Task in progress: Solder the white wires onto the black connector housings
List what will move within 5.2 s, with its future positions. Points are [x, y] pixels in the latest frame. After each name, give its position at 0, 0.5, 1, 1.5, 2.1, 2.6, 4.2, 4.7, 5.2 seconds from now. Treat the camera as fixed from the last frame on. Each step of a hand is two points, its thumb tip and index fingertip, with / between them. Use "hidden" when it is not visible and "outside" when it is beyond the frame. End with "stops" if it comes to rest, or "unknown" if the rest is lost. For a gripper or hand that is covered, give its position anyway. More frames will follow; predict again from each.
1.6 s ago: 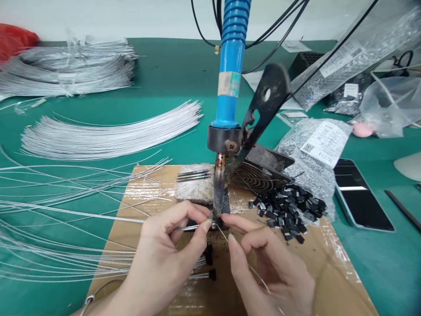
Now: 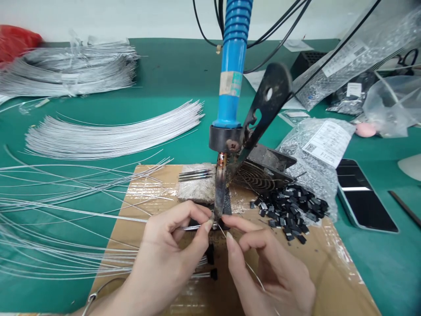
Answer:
thin solder wire: [254, 273] [254, 273] [254, 273] [254, 273] [253, 274] [256, 275] hidden hidden [310, 279]
left hand: [211, 221]/[218, 234] [211, 223]/[218, 233] [211, 222]/[217, 234] [210, 223]/[216, 235] [210, 224]/[218, 235] [211, 226]/[214, 238] [127, 212]/[142, 207] [119, 216]/[132, 215] [139, 245]/[156, 241]

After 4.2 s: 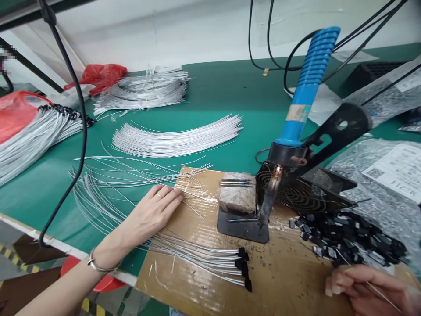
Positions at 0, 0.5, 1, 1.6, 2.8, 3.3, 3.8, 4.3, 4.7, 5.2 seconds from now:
thin solder wire: hidden hidden outside outside [321, 307] [304, 306] [288, 305] [274, 304] [361, 287] outside
pair of white wires: hidden hidden [152, 200] [167, 206] [159, 208] [185, 234] [174, 222] [165, 212] [174, 215] [174, 214]
left hand: [176, 202]/[185, 201] [173, 203]/[181, 204] [184, 231]/[198, 232] [206, 244]/[216, 256] [216, 236]/[216, 235] [179, 208]/[149, 238] [143, 168]/[129, 185] [224, 271]/[244, 272] [241, 264]/[241, 281] [245, 260]/[246, 275]

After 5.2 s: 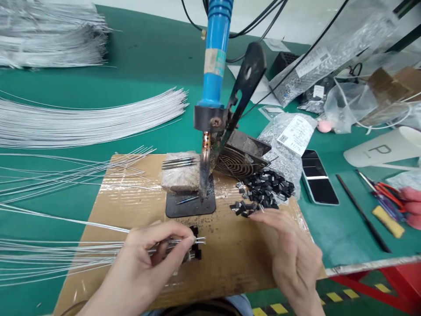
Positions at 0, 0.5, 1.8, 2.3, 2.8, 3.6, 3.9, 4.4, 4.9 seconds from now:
thin solder wire: [293, 246] [278, 247] [264, 247] [261, 247] [251, 250] [248, 250] [247, 249] [244, 242] [241, 251]
pair of white wires: [89, 224] [91, 224] [93, 223] [96, 221] [101, 222] [105, 221] [104, 221] [104, 219] [102, 215]
black connector housing: hidden [239, 206] [229, 223] [222, 226] [211, 229] [207, 229] [207, 228] [208, 221] [205, 214]
left hand: [191, 239]/[193, 252] [195, 239]/[199, 249] [196, 234]/[199, 241] [196, 233]/[198, 244] [197, 232]/[199, 242] [199, 232]/[199, 243] [199, 229]/[199, 240] [196, 222]/[198, 232] [196, 219]/[198, 228]
right hand: [276, 226]/[251, 219] [240, 205]/[236, 203] [229, 220]/[226, 224] [223, 223]/[221, 222] [212, 226]/[208, 227] [209, 225]/[205, 230] [214, 225]/[207, 224] [239, 220]/[232, 224] [228, 226]/[230, 247]

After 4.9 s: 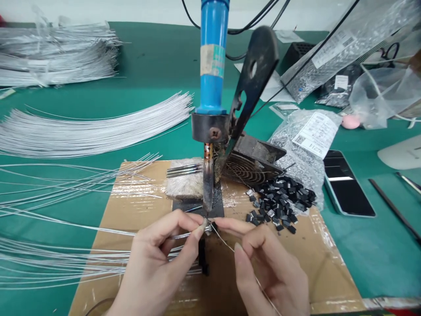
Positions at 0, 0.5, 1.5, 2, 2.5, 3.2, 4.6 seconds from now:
thin solder wire: [253, 276] [252, 265] [249, 260] [248, 259] [249, 262] [247, 263] [245, 266]
pair of white wires: [105, 229] [105, 224] [103, 220] [100, 219] [101, 219] [99, 220] [95, 220]
black connector housing: [211, 227] [209, 219] [208, 217] [208, 218] stops
left hand: [202, 233]/[204, 243] [201, 219]/[203, 229] [199, 216]/[201, 226] [199, 217]/[202, 227] [199, 215]/[203, 226] [198, 219]/[202, 229] [197, 220]/[202, 231]
right hand: [237, 242]/[240, 269] [226, 238]/[237, 257] [231, 230]/[238, 255] [232, 229]/[238, 256] [231, 232]/[237, 258] [231, 230]/[234, 257] [225, 235]/[231, 259]

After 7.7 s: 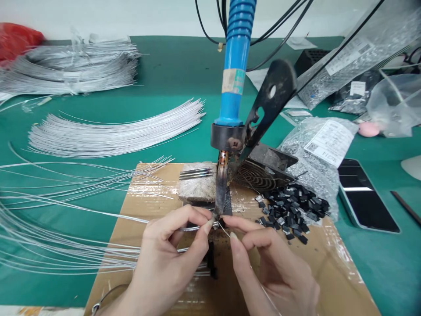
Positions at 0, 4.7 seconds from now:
thin solder wire: [254, 273] [243, 288]
left hand: [208, 225]/[217, 234] [178, 281]/[192, 257]
right hand: [235, 237]/[237, 258] [206, 271]/[216, 294]

